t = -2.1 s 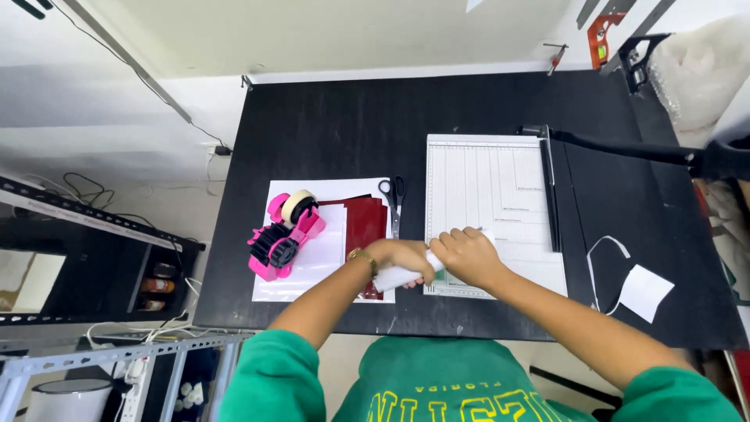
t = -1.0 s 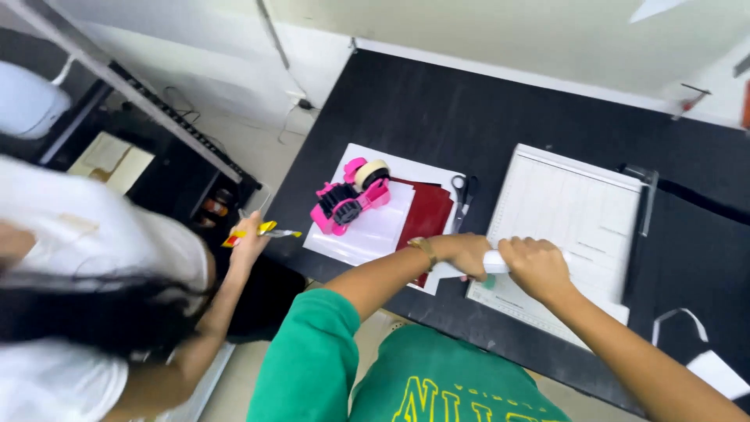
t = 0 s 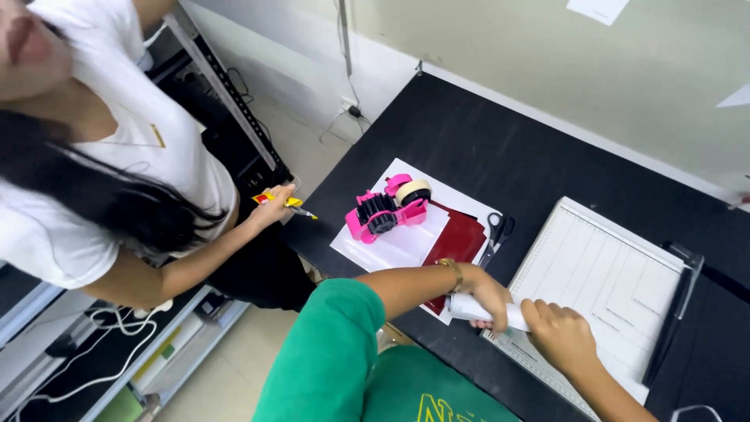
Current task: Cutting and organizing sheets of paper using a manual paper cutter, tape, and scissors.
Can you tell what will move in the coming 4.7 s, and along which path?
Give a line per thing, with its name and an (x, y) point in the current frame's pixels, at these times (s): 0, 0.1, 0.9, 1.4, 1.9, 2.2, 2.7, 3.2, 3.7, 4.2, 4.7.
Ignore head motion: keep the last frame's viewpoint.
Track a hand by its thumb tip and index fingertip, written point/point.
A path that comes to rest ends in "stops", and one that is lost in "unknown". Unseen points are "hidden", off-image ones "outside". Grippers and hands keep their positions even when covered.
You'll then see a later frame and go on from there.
stack of silver foil sheets: (506, 314) (515, 318) (515, 317) (520, 298) (542, 334) (524, 335) (503, 311) (503, 334) (521, 338) (523, 331) (540, 319)
single silver foil sheet: hidden hidden hidden hidden hidden hidden outside (594, 304) (534, 345) hidden hidden
left hand: (496, 333)/(496, 330) (501, 329)/(504, 322) (501, 329)/(504, 320) (529, 328)/(523, 295) (528, 338)/(517, 287) (470, 316)/(478, 318) (464, 300)/(459, 285) (466, 318)/(460, 313) (486, 325)/(487, 321) (498, 312)/(488, 287) (548, 326)/(548, 297)
right hand: (535, 316)/(536, 318) (531, 333)/(526, 327) (533, 325)/(530, 312) (568, 304)/(598, 276) (585, 323)/(594, 312) (618, 367)/(590, 348) (640, 395)/(635, 379) (598, 381)/(584, 378) (495, 327)/(493, 317) (571, 360)/(581, 351) (557, 319)/(560, 301)

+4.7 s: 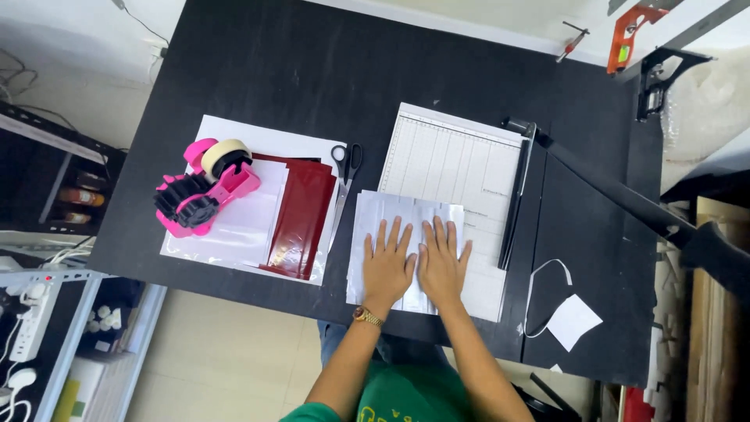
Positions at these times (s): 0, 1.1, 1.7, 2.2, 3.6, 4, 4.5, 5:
stack of silver foil sheets: (407, 251) (431, 250) (420, 239) (394, 250) (273, 214) (224, 206) (244, 213) (256, 203)
pink tape dispenser: (205, 188) (205, 188) (205, 188) (205, 188) (149, 165) (153, 167) (213, 187) (206, 187)
left hand: (415, 255)/(410, 225) (379, 256)/(371, 249) (375, 254)/(368, 246) (356, 264)/(340, 244) (155, 209)/(138, 207) (163, 215)/(149, 210) (214, 230)/(194, 213) (211, 237)/(170, 203)
right hand: (421, 246)/(423, 224) (458, 250)/(459, 237) (447, 250)/(447, 240) (427, 275)/(434, 255) (302, 252)/(317, 237) (257, 236)/(277, 223) (260, 234)/(288, 224) (306, 255)/(319, 247)

